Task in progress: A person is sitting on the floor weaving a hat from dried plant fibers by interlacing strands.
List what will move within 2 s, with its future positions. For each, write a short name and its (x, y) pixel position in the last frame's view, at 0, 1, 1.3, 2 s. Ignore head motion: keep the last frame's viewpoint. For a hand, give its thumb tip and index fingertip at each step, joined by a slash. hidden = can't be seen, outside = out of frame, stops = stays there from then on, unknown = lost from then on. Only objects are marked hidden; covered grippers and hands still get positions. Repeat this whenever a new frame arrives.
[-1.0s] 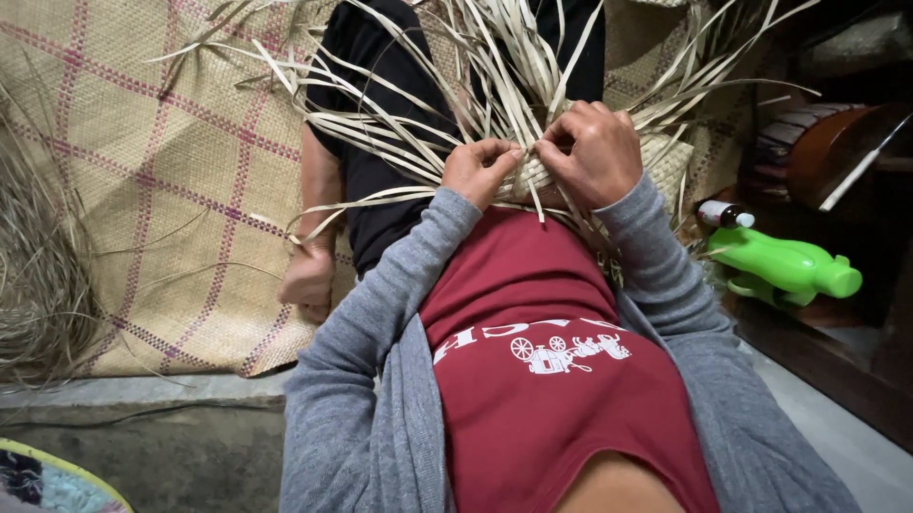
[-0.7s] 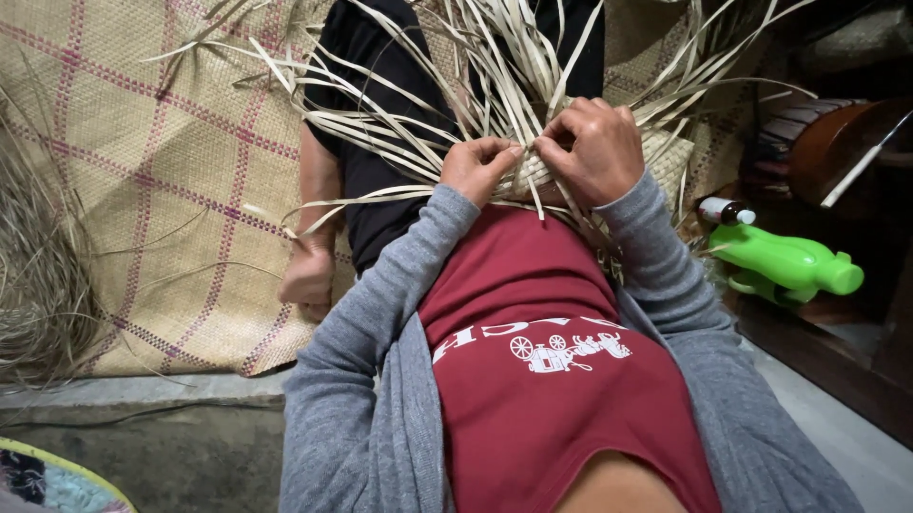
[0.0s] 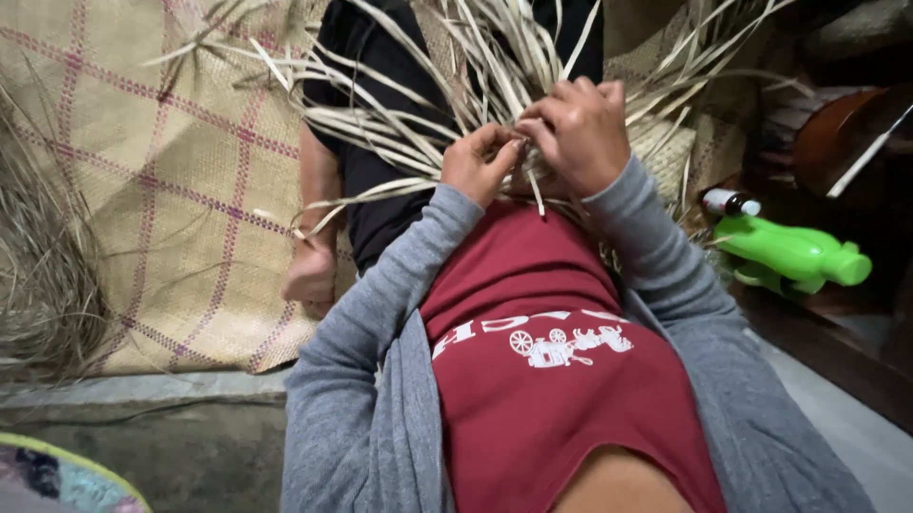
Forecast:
partly woven straw hat with loose strands: (546, 165) (581, 135) (573, 138) (549, 165)
left hand: (516, 148)/(516, 144) (522, 135)/(519, 132) (505, 128)/(503, 127) (519, 142)/(514, 133)
right hand: (520, 120)/(531, 116) (532, 200)/(527, 200) (624, 267)/(581, 265) (528, 134)/(533, 122)

